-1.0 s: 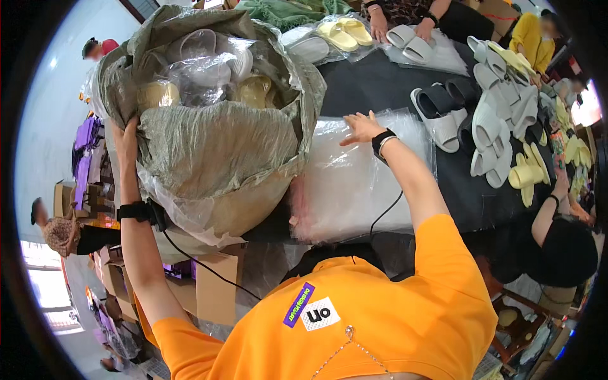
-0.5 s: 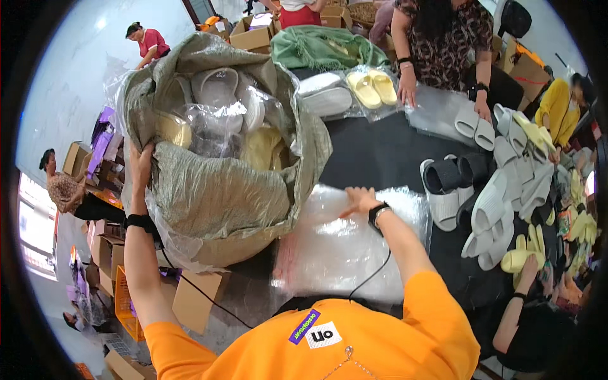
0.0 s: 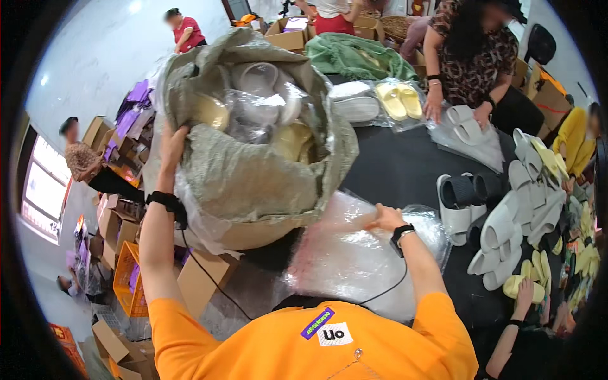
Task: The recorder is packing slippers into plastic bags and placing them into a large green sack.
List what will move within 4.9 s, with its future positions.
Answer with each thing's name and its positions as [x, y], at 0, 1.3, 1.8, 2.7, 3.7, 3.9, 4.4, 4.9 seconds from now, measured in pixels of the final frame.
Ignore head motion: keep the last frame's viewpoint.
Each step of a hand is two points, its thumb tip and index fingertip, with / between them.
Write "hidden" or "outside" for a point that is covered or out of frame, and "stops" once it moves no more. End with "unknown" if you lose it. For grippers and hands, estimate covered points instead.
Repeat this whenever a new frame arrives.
large green woven sack of slippers: [252, 142] [259, 153] [242, 141] [265, 143] [282, 138] [282, 143] [289, 144] [278, 131]
stack of clear plastic bags: [361, 255] [370, 245] stops
left hand: [184, 127]/[176, 112] [157, 228]/[167, 224] [144, 193]/[145, 190] [159, 194]/[161, 189] [236, 142]/[236, 110] [233, 145]/[230, 116] [245, 145]/[238, 116] [229, 126]/[218, 98]
right hand: [366, 229]/[377, 211] [333, 233]/[339, 229] [236, 236]/[237, 227] [270, 216]/[268, 208] [309, 204]/[303, 180] [336, 186]/[328, 176] [350, 167]/[340, 166] [346, 161]/[363, 138]

